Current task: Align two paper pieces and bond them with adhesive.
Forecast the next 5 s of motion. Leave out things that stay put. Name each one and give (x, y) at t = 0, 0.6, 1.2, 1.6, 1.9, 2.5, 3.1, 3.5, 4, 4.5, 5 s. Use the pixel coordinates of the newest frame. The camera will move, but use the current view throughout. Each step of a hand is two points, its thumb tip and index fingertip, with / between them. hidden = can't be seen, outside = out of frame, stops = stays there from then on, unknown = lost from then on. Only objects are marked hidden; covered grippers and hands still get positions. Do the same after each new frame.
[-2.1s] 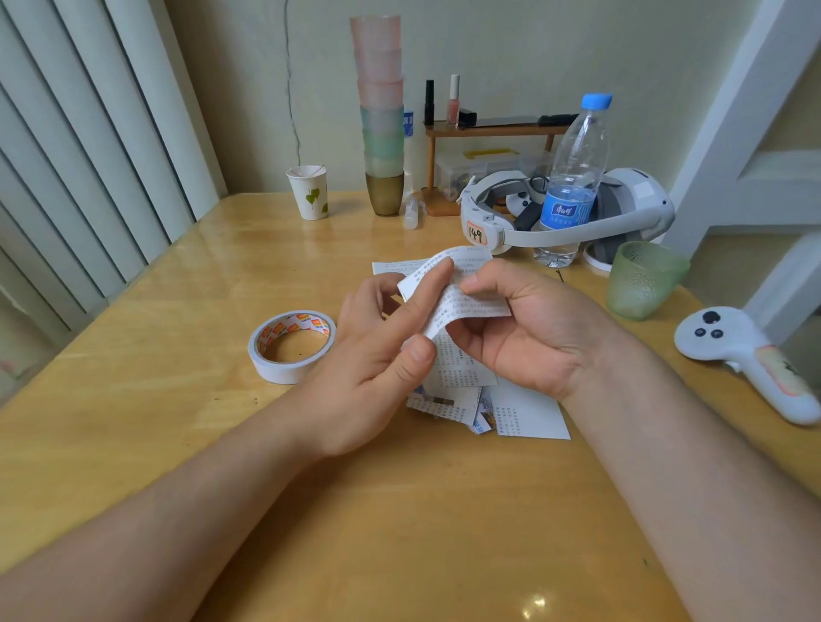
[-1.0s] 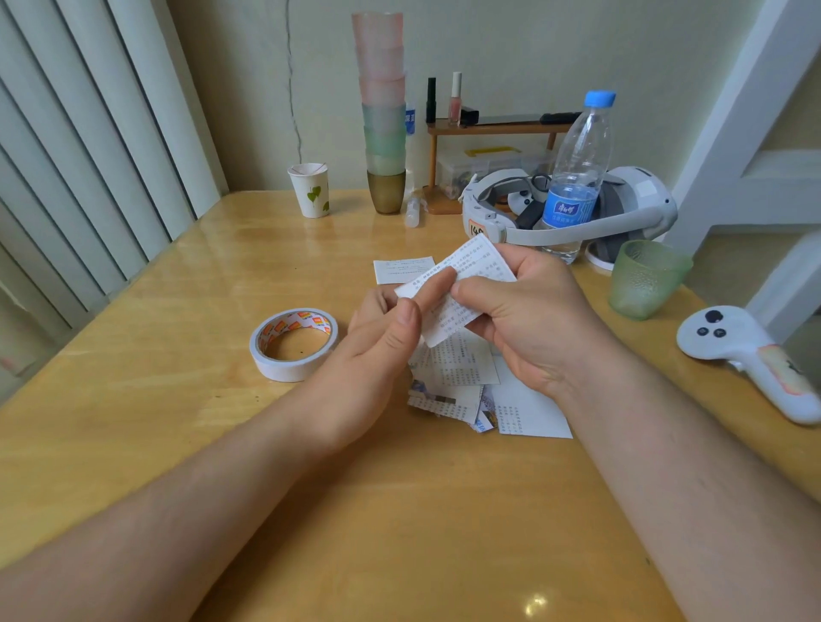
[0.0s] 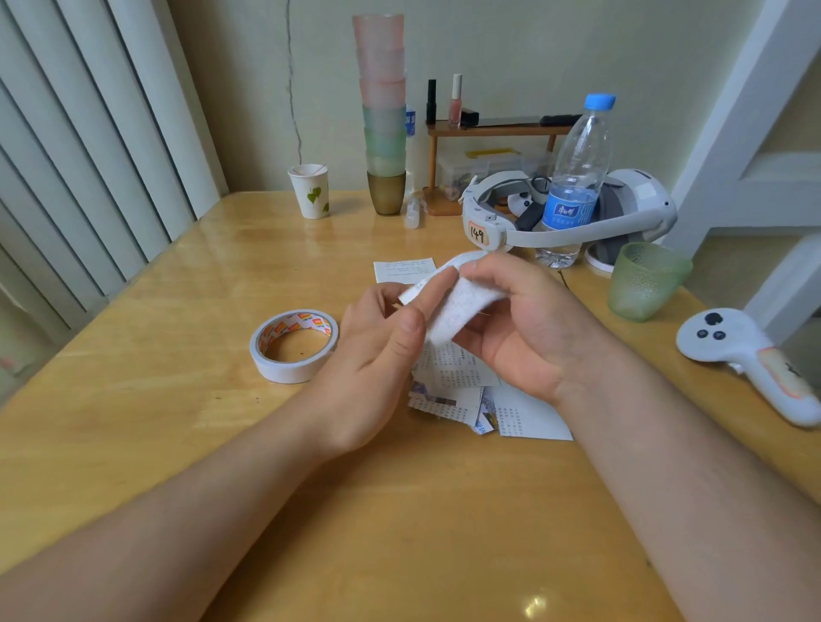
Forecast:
white paper slip with dense printed text: (453, 295) (452, 295) (448, 287) (439, 309) (439, 315) (408, 289) (412, 294) (415, 295) (415, 272) hidden hidden
white paper slip with text and blank margin: (459, 362) (459, 362) (459, 362) (459, 362) (459, 362) (454, 354) (501, 309) (533, 234) (422, 314) (424, 302) (429, 299)
left hand: (413, 297)/(454, 262) (426, 321)/(435, 258) (390, 271)/(405, 266) (378, 266)/(425, 291) (403, 318)/(424, 331) (376, 286)/(375, 315) (379, 290)/(369, 325) (378, 291)/(391, 290) (383, 301)/(408, 296) (388, 293)/(415, 285) (389, 293)/(419, 290)
right hand: (457, 275)/(446, 273) (450, 290)/(445, 276) (458, 282)/(456, 270) (453, 295)/(442, 289) (451, 304)/(450, 304) (448, 352)/(453, 321) (506, 281)/(506, 286) (549, 239)/(542, 213) (457, 305)/(457, 292) (454, 292)/(464, 291) (457, 288)/(470, 290)

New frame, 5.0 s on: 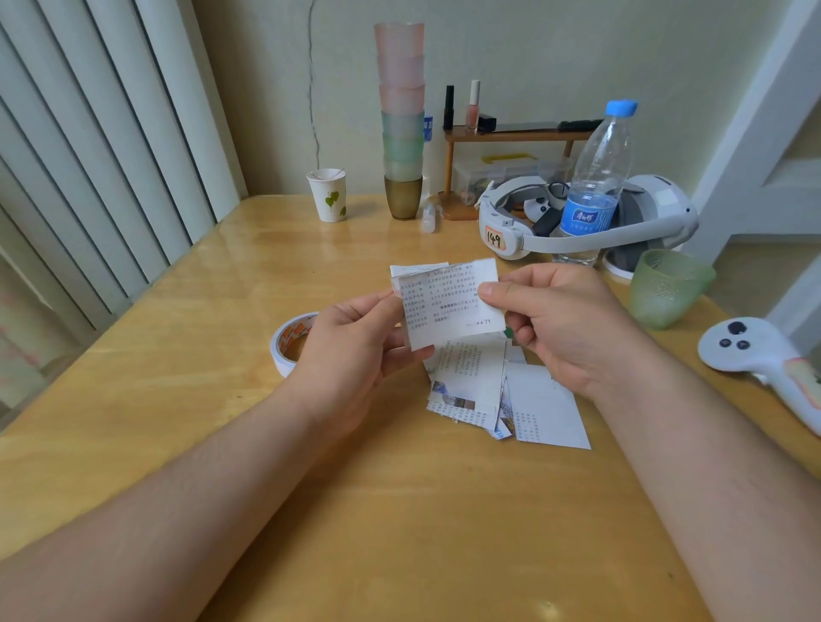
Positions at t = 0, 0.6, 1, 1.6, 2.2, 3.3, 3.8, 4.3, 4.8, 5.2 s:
white paper slip with text and blank margin: (452, 304) (453, 304) (452, 306) (452, 306) (450, 305) (448, 307) (454, 310) (443, 314) (443, 319) (459, 337)
left hand: (409, 296)/(438, 295) (397, 301)/(436, 299) (411, 300)/(438, 308) (415, 301)/(436, 305) (415, 301)/(439, 309) (406, 300)/(434, 306) (416, 302)/(442, 305) (429, 310)/(446, 307) (432, 305)/(441, 313) (434, 323)/(441, 316)
right hand: (475, 293)/(489, 295) (478, 293)/(489, 296) (477, 297)/(487, 294) (477, 298)/(487, 295) (476, 296)/(488, 293) (474, 303)/(496, 289) (458, 307)/(454, 304) (443, 314)/(433, 302) (439, 318)/(429, 303) (442, 334)/(444, 339)

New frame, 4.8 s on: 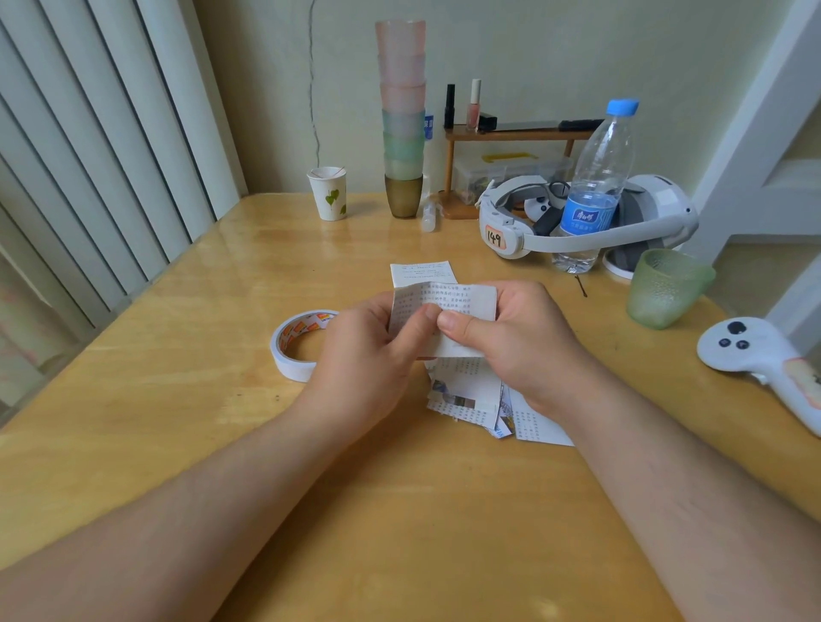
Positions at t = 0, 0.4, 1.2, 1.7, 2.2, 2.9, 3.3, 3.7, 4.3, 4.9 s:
white paper slip with text and blank margin: (444, 318) (460, 336) (431, 319) (435, 327) (445, 329) (444, 315) (447, 327) (447, 313) (453, 306) (458, 322)
left hand: (433, 303)/(442, 311) (435, 322)/(442, 315) (427, 318)/(440, 323) (437, 316)/(442, 318) (434, 319)/(440, 317) (438, 319)/(452, 307) (439, 319)/(453, 310) (440, 320)/(452, 318) (443, 314)/(459, 323) (441, 342)/(455, 331)
right hand: (439, 316)/(430, 301) (442, 333)/(444, 338) (435, 333)/(453, 350) (429, 326)/(435, 334) (441, 330)/(440, 336) (451, 309)/(444, 313) (448, 313)/(439, 305) (446, 308)/(441, 296) (460, 302)/(453, 291) (483, 306)/(476, 314)

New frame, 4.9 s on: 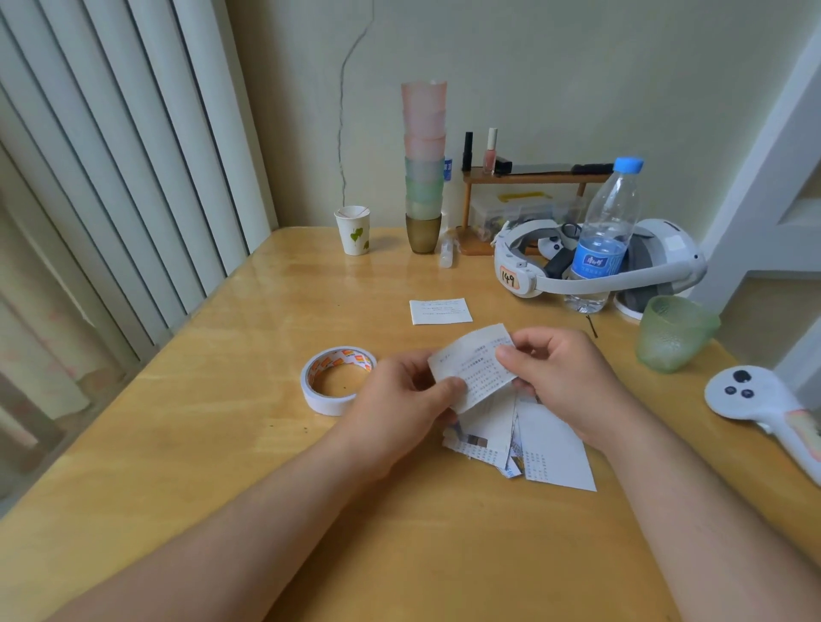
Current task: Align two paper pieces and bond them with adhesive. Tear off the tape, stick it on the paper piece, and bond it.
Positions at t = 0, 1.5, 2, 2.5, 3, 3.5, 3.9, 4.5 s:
white paper slip with text and blank margin: (472, 365) (436, 311) stops
roll of white double-sided tape: (339, 380) (339, 380) (343, 386) (392, 371) (391, 369) (388, 372) hidden hidden
left hand: (456, 383)/(470, 374) (409, 311)/(413, 314) (387, 370)/(384, 356) (412, 391)/(400, 346) (411, 392)/(394, 351) (405, 385)/(401, 353) (404, 378)/(404, 377) (400, 374)/(395, 383)
right hand: (495, 350)/(489, 358) (472, 312)/(464, 317) (449, 341)/(434, 330) (428, 357)/(413, 347) (424, 368)/(414, 358) (420, 367)/(414, 367) (417, 375)/(415, 376) (411, 371)/(409, 377)

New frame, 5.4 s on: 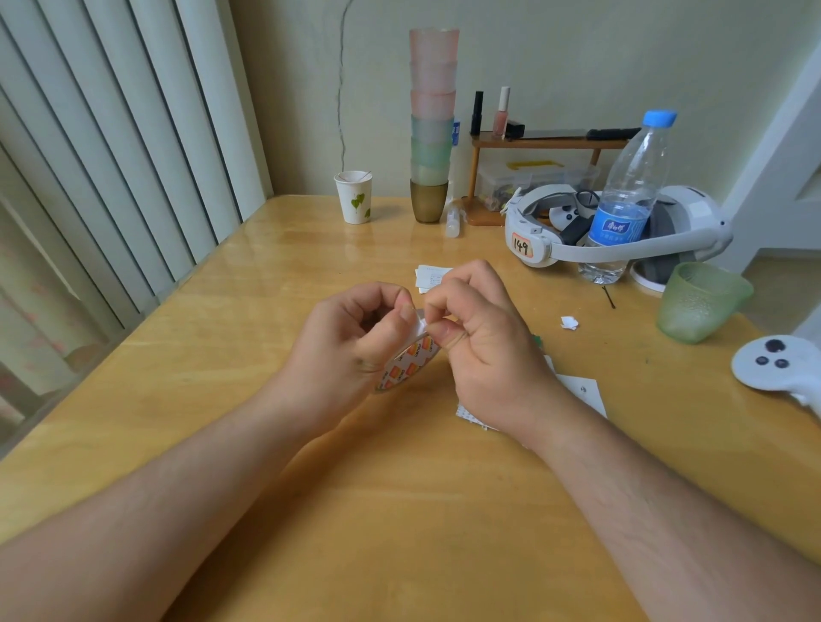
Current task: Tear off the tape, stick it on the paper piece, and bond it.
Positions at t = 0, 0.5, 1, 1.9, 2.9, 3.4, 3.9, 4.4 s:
roll of white double-sided tape: (405, 355) (369, 333) (333, 355) stops
small piece of white tape: (422, 321) (436, 316) (438, 302) (462, 280) (457, 325) (450, 320) (466, 315) (459, 304)
left hand: (416, 308)/(415, 327) (379, 329)/(392, 294) (399, 320)/(423, 290) (423, 283)/(435, 295) (405, 278)/(466, 326) (401, 277)/(465, 325) (406, 281)/(469, 323) (407, 274)/(473, 305)
right hand: (435, 319)/(428, 328) (439, 313)/(442, 315) (445, 304)/(443, 302) (477, 268)/(476, 253) (445, 327)/(446, 285) (462, 318)/(453, 278) (458, 328)/(461, 265) (477, 315)/(474, 310)

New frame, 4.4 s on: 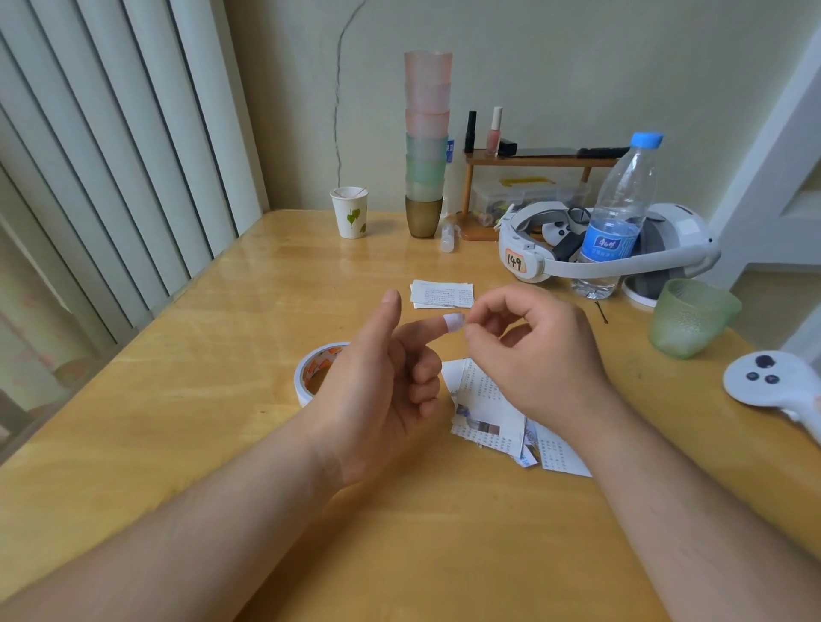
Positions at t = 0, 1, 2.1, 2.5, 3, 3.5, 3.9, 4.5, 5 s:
small piece of white tape: (453, 321) (467, 308) (465, 311) (467, 311) (471, 307) (470, 303) (473, 305) (468, 313) (471, 315)
left hand: (402, 292)/(467, 322) (422, 384)/(467, 285) (416, 377)/(458, 278) (436, 392)/(467, 290) (465, 404)/(477, 294) (468, 410)/(494, 300) (443, 388)/(474, 289) (437, 384)/(473, 293) (444, 388)/(475, 299)
right hand: (471, 332)/(468, 327) (466, 314)/(461, 319) (466, 317)/(460, 322) (467, 314)/(459, 326) (471, 304)/(465, 317) (476, 302)/(469, 317) (480, 299)/(468, 313) (469, 311)/(461, 317) (467, 315)/(469, 315)

